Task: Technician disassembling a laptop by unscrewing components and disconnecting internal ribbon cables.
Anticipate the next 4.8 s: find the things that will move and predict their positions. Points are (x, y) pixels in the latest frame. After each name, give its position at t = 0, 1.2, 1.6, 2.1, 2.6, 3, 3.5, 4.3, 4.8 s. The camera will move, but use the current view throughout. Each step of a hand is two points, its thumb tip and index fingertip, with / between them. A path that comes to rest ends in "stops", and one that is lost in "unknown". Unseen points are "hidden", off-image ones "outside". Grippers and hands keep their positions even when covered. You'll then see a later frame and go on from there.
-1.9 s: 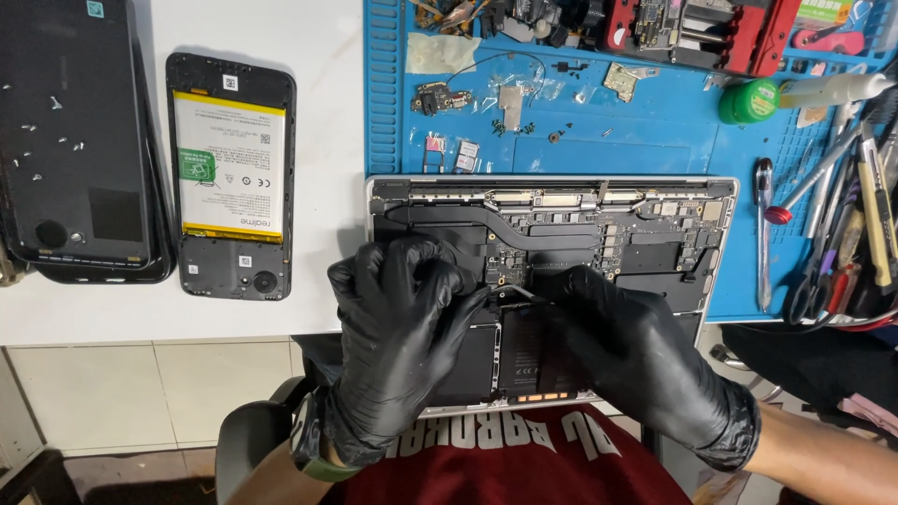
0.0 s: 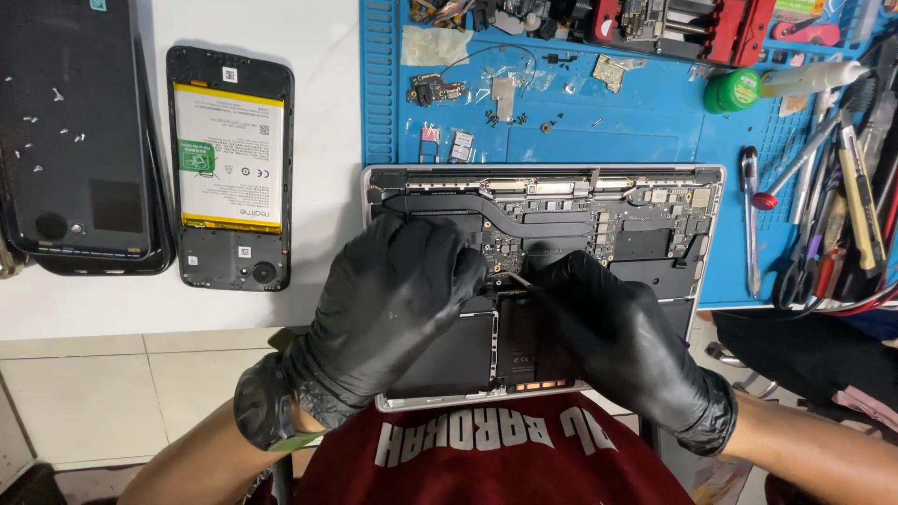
curved metal tweezers: (528, 283) (530, 288) (543, 275) (590, 301) (577, 291) (543, 276) (529, 270) stops
left hand: (394, 218)/(385, 241) (473, 250)/(473, 220) (469, 263)/(470, 243) (488, 301)/(461, 270) (491, 277)/(471, 241) (490, 275)/(466, 229) (487, 277)/(462, 229) (480, 268)/(450, 243) (485, 290)/(457, 247)
right hand: (547, 308)/(539, 286) (543, 297)/(541, 295) (561, 296)/(552, 284) (610, 321)/(593, 290) (589, 305)/(571, 265) (559, 294)/(542, 252) (557, 297)/(548, 248) (550, 283)/(532, 251) (550, 287)/(538, 263)

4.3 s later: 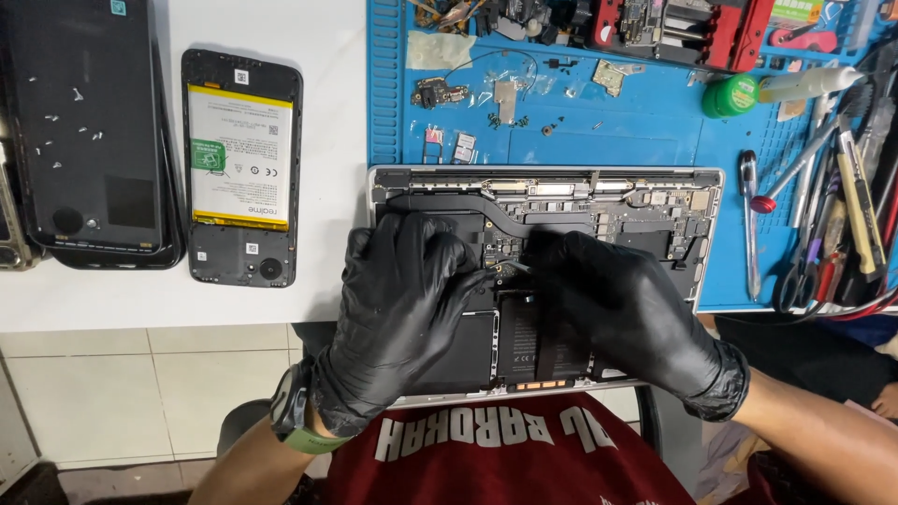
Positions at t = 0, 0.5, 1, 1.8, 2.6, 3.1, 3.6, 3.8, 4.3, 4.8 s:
curved metal tweezers: (525, 268) (526, 268) (524, 267) (521, 271) (521, 272) (516, 264) (516, 259) (657, 245) (748, 301) (766, 295)
left hand: (479, 263)/(449, 239) (484, 286)/(455, 242) (485, 275)/(458, 244) (487, 289)/(470, 242) (483, 281)/(474, 227) (483, 276)/(470, 217) (483, 278)/(476, 218) (492, 269)/(476, 215) (497, 269)/(452, 238) (508, 329)/(509, 299)
right hand: (547, 279)/(530, 248) (548, 283)/(536, 260) (546, 282)/(535, 258) (543, 321)/(530, 261) (544, 304)/(529, 254) (573, 291)/(526, 268) (576, 302)/(537, 249) (666, 259)/(656, 240) (766, 308)/(757, 325) (762, 297)/(776, 281)

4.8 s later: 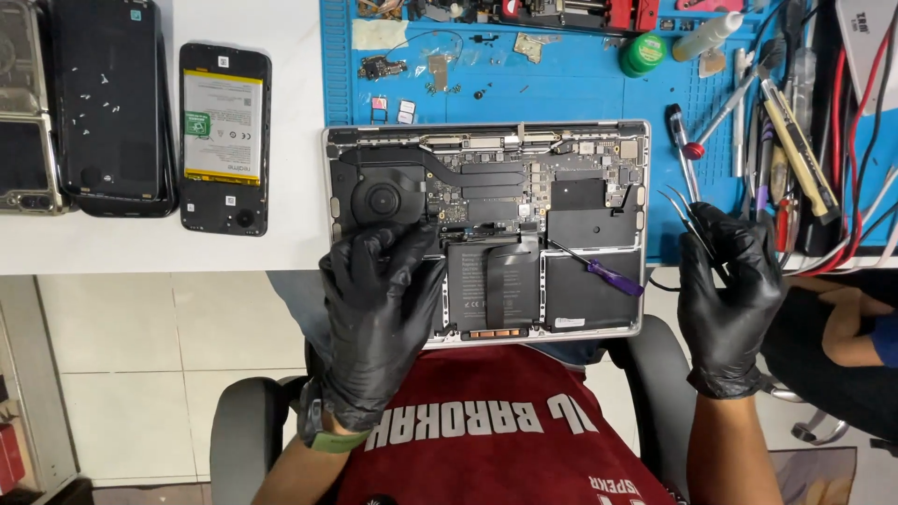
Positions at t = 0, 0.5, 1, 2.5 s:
curved metal tweezers: (695, 229) (588, 240) (552, 229) (583, 211)
left hand: (440, 258)/(433, 224) (456, 232)/(441, 217) (457, 232)/(445, 234) (436, 221)/(422, 216)
right hand: (692, 232)/(700, 213) (591, 240)/(596, 223) (554, 232)/(557, 213) (600, 218)/(598, 198)

